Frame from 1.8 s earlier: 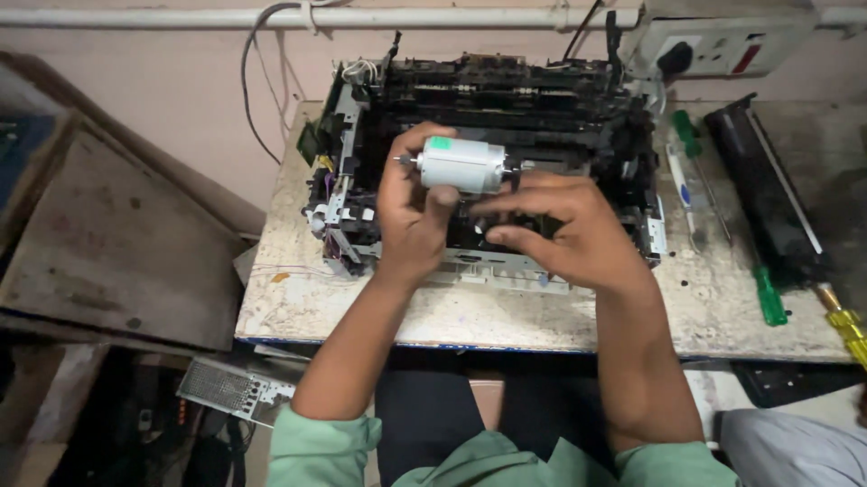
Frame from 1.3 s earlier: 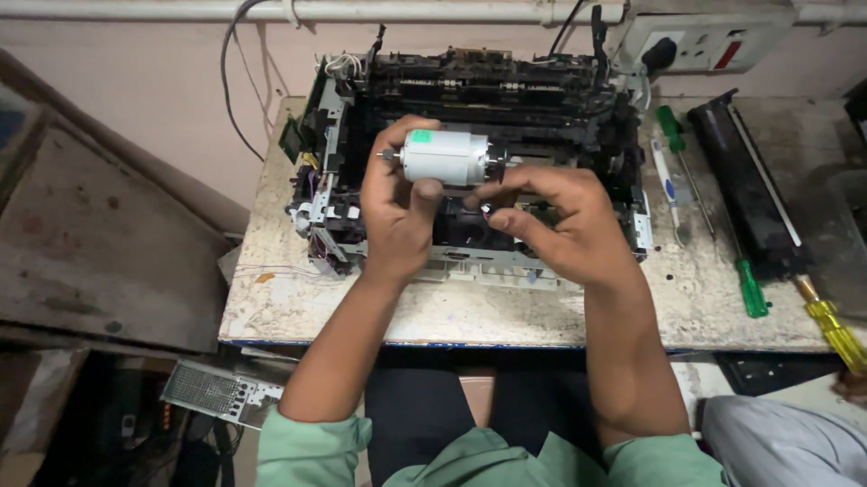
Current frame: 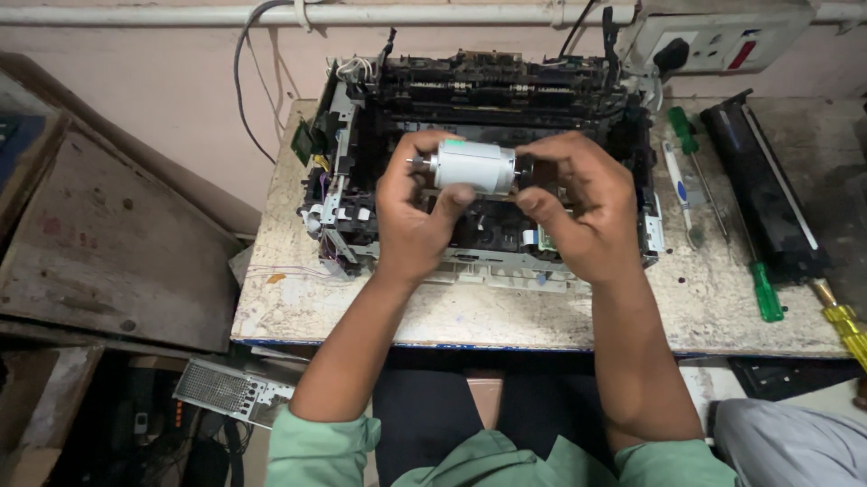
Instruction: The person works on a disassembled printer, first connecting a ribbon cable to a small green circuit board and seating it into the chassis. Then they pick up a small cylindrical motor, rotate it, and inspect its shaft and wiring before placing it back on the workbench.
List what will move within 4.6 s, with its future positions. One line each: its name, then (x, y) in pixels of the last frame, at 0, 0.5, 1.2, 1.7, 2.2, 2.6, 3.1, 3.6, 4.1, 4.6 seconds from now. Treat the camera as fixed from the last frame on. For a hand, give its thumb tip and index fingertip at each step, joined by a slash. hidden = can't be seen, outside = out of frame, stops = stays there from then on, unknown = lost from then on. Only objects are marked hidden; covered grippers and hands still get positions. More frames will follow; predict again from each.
small silver cylindrical motor with green sticker: (475, 166) (474, 167) (478, 169) (469, 165) (469, 164) (474, 169) (473, 171) (486, 186) (487, 190) (489, 192)
left hand: (471, 195)/(454, 145) (475, 197)/(452, 143) (478, 198)/(456, 145) (461, 196)/(450, 145) (464, 196)/(448, 146) (470, 199)/(453, 147) (466, 200)/(455, 149) (506, 222)/(477, 162) (512, 220)/(485, 167) (510, 226)/(489, 173)
right hand: (520, 196)/(525, 160) (516, 198)/(522, 153) (542, 189)/(516, 212) (550, 213)/(521, 185) (523, 226)/(524, 179) (518, 205)/(549, 178) (511, 205)/(534, 157) (539, 202)/(539, 152) (535, 206)/(538, 159) (536, 189)/(537, 155)

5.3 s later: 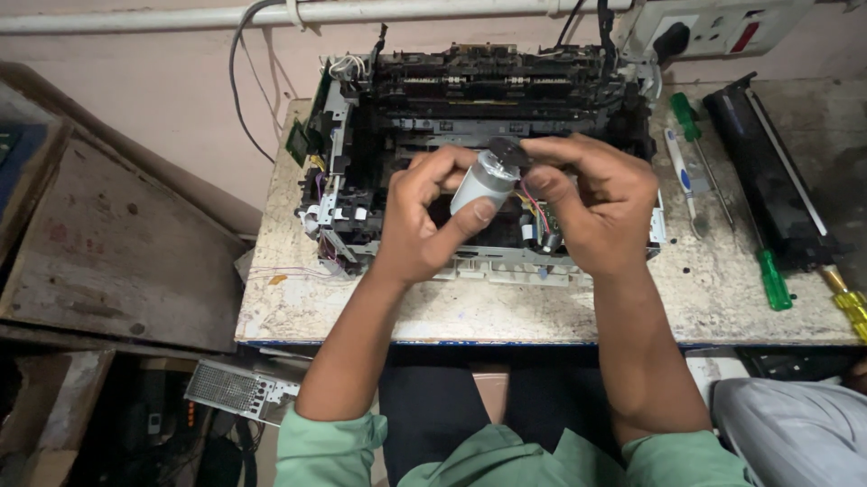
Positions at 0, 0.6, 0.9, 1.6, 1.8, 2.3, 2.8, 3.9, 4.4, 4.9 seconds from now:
left hand: (490, 209)/(490, 173) (440, 181)/(498, 173) (438, 181)/(498, 173) (454, 196)/(493, 163) (464, 200)/(496, 157) (479, 210)/(489, 164) (501, 225)/(488, 167) (502, 226)/(491, 171) (501, 228)/(490, 170) (511, 238)/(495, 172)
right hand: (532, 167)/(530, 146) (525, 179)/(517, 150) (521, 181)/(516, 149) (501, 224)/(520, 155) (502, 224)/(527, 160) (506, 222)/(527, 155) (526, 205)/(528, 146) (534, 213)/(534, 161) (526, 214)/(534, 164) (536, 202)/(551, 195)

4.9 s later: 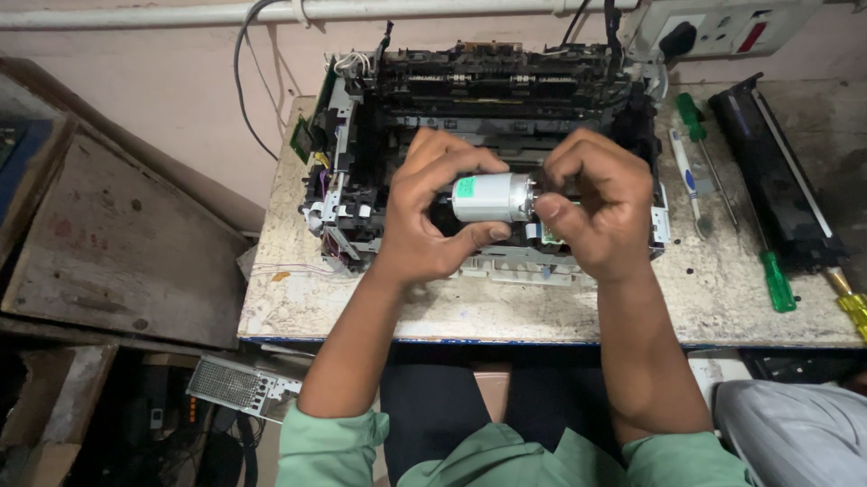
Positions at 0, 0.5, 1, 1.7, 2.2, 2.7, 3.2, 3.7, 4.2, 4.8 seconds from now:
small silver cylindrical motor with green sticker: (492, 198) (487, 191) (498, 200) (497, 190) (488, 180) (485, 178) (486, 181) (486, 187) (478, 178) (483, 172)
left hand: (515, 237)/(500, 171) (510, 229)/(492, 165) (519, 236)/(501, 176) (519, 226)/(498, 165) (515, 212)/(485, 153) (513, 210)/(483, 152) (514, 214)/(484, 155) (515, 222)/(487, 162) (507, 208)/(480, 152) (514, 204)/(481, 146)
right hand: (541, 201)/(555, 194) (537, 213)/(541, 159) (548, 197)/(560, 199) (543, 183)/(549, 161) (543, 180)/(539, 142) (537, 190)/(538, 144) (537, 180)/(536, 152) (535, 178)/(538, 166) (522, 190)/(528, 150) (530, 170)/(529, 137)

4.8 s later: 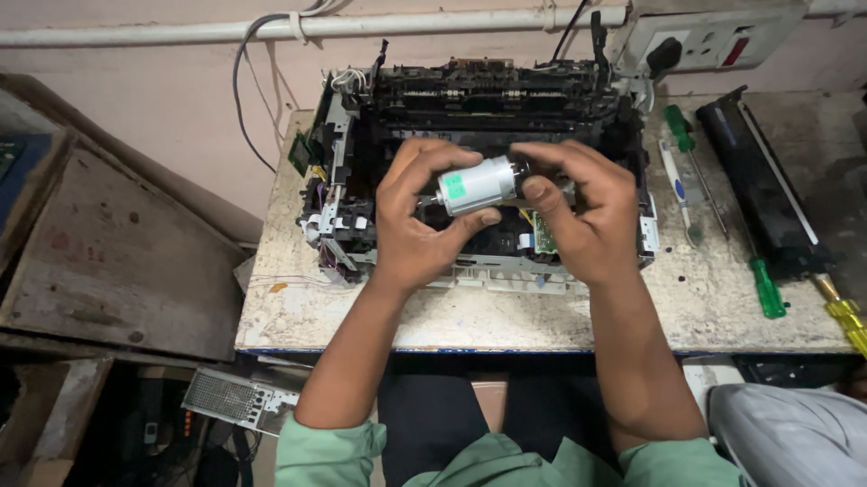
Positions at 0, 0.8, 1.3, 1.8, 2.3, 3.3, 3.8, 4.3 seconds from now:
small silver cylindrical motor with green sticker: (477, 185) (484, 183) (485, 182) (480, 176) (519, 178) (674, 192) hidden hidden
left hand: (507, 215)/(474, 160) (503, 212)/(460, 141) (503, 215)/(466, 140) (502, 206)/(458, 125) (501, 204)/(467, 131) (504, 209)/(504, 189) stops
right hand: (522, 183)/(521, 150) (532, 173)/(528, 176) (535, 170)/(532, 194) (509, 204)/(526, 132) (510, 203)/(530, 157) (661, 207)/(668, 171) (627, 212)/(631, 192) (643, 199)/(657, 156)

